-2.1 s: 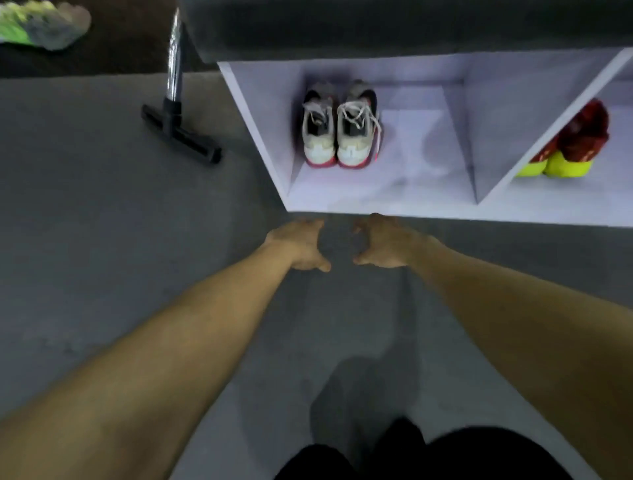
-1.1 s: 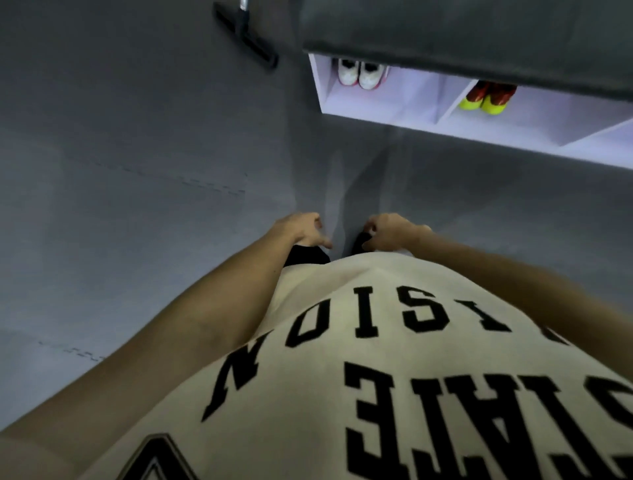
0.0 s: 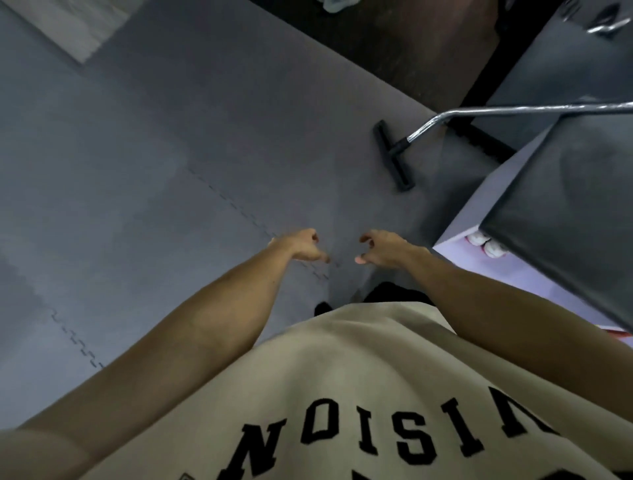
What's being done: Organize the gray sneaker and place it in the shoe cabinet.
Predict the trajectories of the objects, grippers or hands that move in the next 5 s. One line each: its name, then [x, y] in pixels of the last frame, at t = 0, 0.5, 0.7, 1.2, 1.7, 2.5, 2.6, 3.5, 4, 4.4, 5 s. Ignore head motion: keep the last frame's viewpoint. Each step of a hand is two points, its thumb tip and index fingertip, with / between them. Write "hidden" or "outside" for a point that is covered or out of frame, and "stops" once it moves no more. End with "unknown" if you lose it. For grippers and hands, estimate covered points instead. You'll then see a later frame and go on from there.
gray sneaker: [339, 4] [339, 4] [339, 4] [339, 4] [339, 4] [339, 4] [339, 4] [339, 4] outside outside outside
left hand: [335, 262]/[317, 243] [309, 131]/[294, 126] [300, 85]/[285, 91] outside outside outside outside outside outside outside outside
right hand: [355, 259]/[363, 240] [328, 124]/[335, 116] [320, 83]/[327, 77] outside outside outside outside outside outside outside outside

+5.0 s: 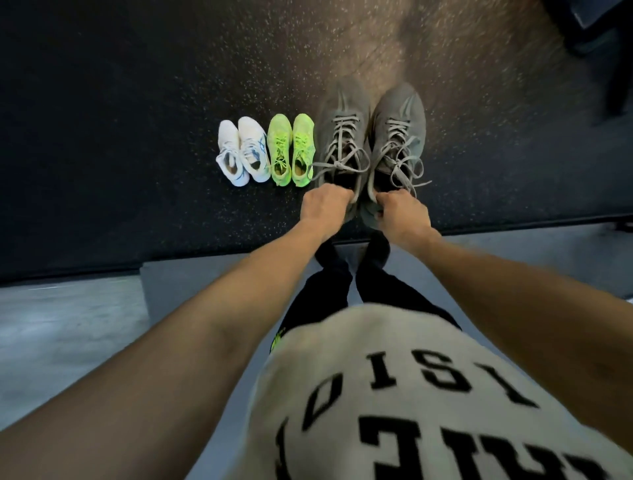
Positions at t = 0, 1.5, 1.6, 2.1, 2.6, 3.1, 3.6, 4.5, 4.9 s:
gray sneaker: [342, 145] [534, 367] [549, 427] outside outside outside outside outside outside
gray sneaker: [396, 151] [541, 440] outside outside outside outside outside outside outside
left hand: [339, 204]/[346, 202] [461, 401]/[459, 394] [470, 440]/[467, 433] outside outside outside outside outside outside
right hand: [378, 209]/[377, 203] [459, 459]/[457, 451] outside outside outside outside outside outside outside

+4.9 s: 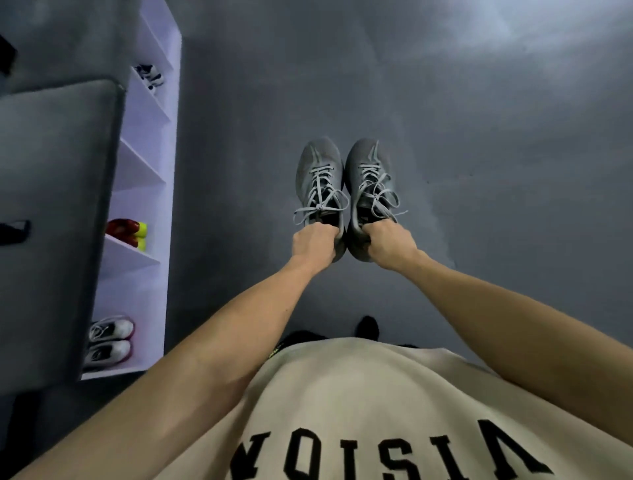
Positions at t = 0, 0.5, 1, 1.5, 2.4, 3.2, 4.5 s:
gray sneaker: [320, 193] [214, 150] [141, 173] [121, 231] [141, 292] [109, 301] [125, 304]
gray sneaker: [370, 193] [253, 130] [165, 143] [127, 197] [144, 266] [114, 280] [128, 286]
left hand: [324, 241]/[330, 241] [244, 184]/[248, 180] [183, 176]/[185, 179] [166, 216]/[169, 216] [168, 283]/[168, 282] [129, 298]/[127, 296] [176, 260]/[161, 270]
right hand: [374, 240]/[368, 242] [276, 159]/[274, 163] [197, 150]/[198, 155] [164, 189]/[168, 189] [168, 263]/[167, 265] [133, 280]/[127, 283] [167, 253]/[153, 254]

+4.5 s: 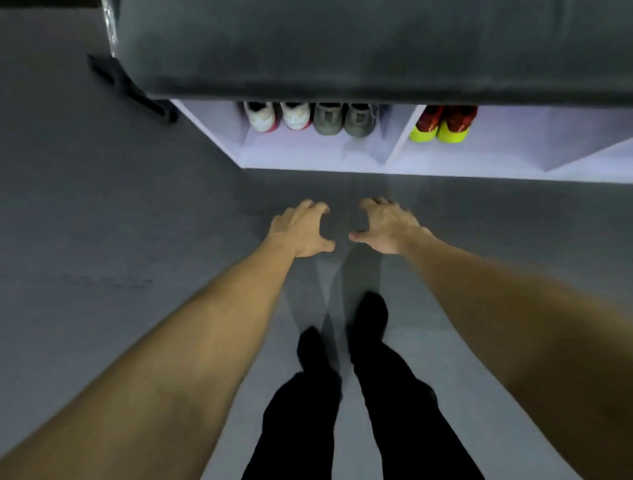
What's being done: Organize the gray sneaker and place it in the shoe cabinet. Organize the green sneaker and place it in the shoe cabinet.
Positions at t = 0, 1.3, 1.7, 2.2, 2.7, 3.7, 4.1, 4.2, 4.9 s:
left hand: [333, 248]/[326, 210] outside/[32, 440] outside outside outside outside outside outside outside
right hand: [350, 235]/[361, 199] [80, 433]/[89, 334] outside outside outside outside outside outside outside

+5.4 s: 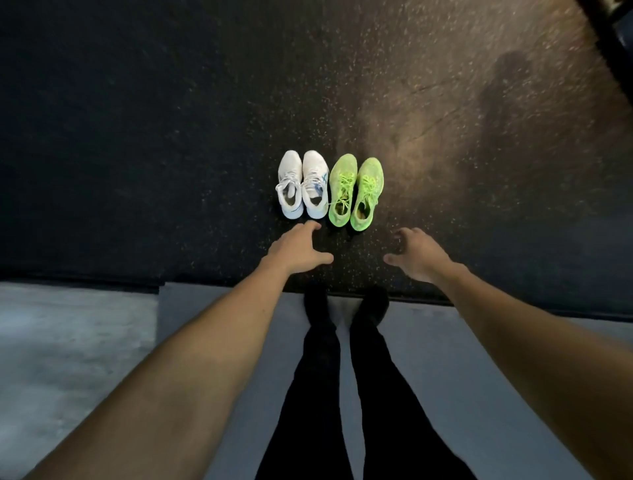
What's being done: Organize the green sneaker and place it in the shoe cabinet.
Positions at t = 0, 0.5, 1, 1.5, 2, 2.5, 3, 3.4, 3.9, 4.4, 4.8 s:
neon green sneaker: [342, 189] [342, 189] [342, 192] [348, 190] [356, 194] [418, 213] [557, 272] outside outside outside outside
neon green sneaker: [367, 194] [367, 194] [367, 195] [385, 196] [419, 204] [491, 234] [630, 353] outside outside outside outside
left hand: [335, 259]/[319, 225] [337, 230]/[334, 212] [340, 223]/[336, 219] [349, 232]/[344, 226] [351, 276]/[349, 268] [405, 313]/[408, 298] [486, 354]/[492, 344] outside outside outside outside
right hand: [383, 256]/[396, 232] [361, 227]/[368, 214] [358, 224]/[359, 223] [371, 237]/[371, 233] [392, 279]/[395, 268] [451, 327]/[458, 317] [529, 416]/[532, 425] outside outside outside outside

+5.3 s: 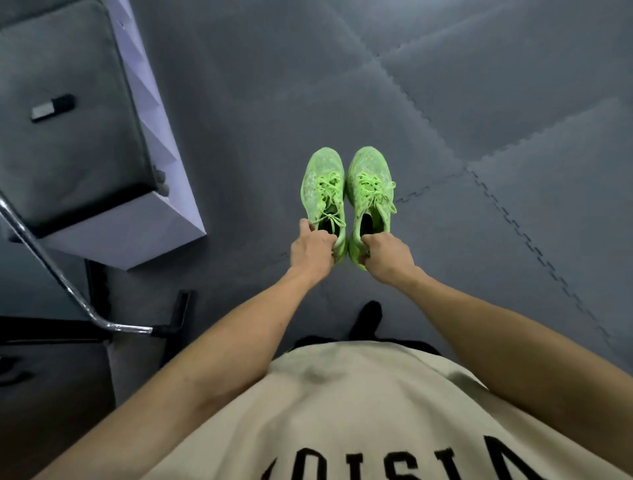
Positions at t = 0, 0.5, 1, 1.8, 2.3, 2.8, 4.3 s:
neon green sneaker: [324, 200] [313, 67] outside outside outside outside [145, 12]
neon green sneaker: [371, 200] [350, 54] outside outside outside outside outside
left hand: [325, 251]/[331, 248] [321, 112]/[324, 110] [297, 19]/[300, 16] outside outside outside [165, 9]/[164, 12]
right hand: [368, 248]/[372, 249] [357, 100]/[358, 97] [326, 5]/[326, 2] outside outside outside [162, 0]/outside

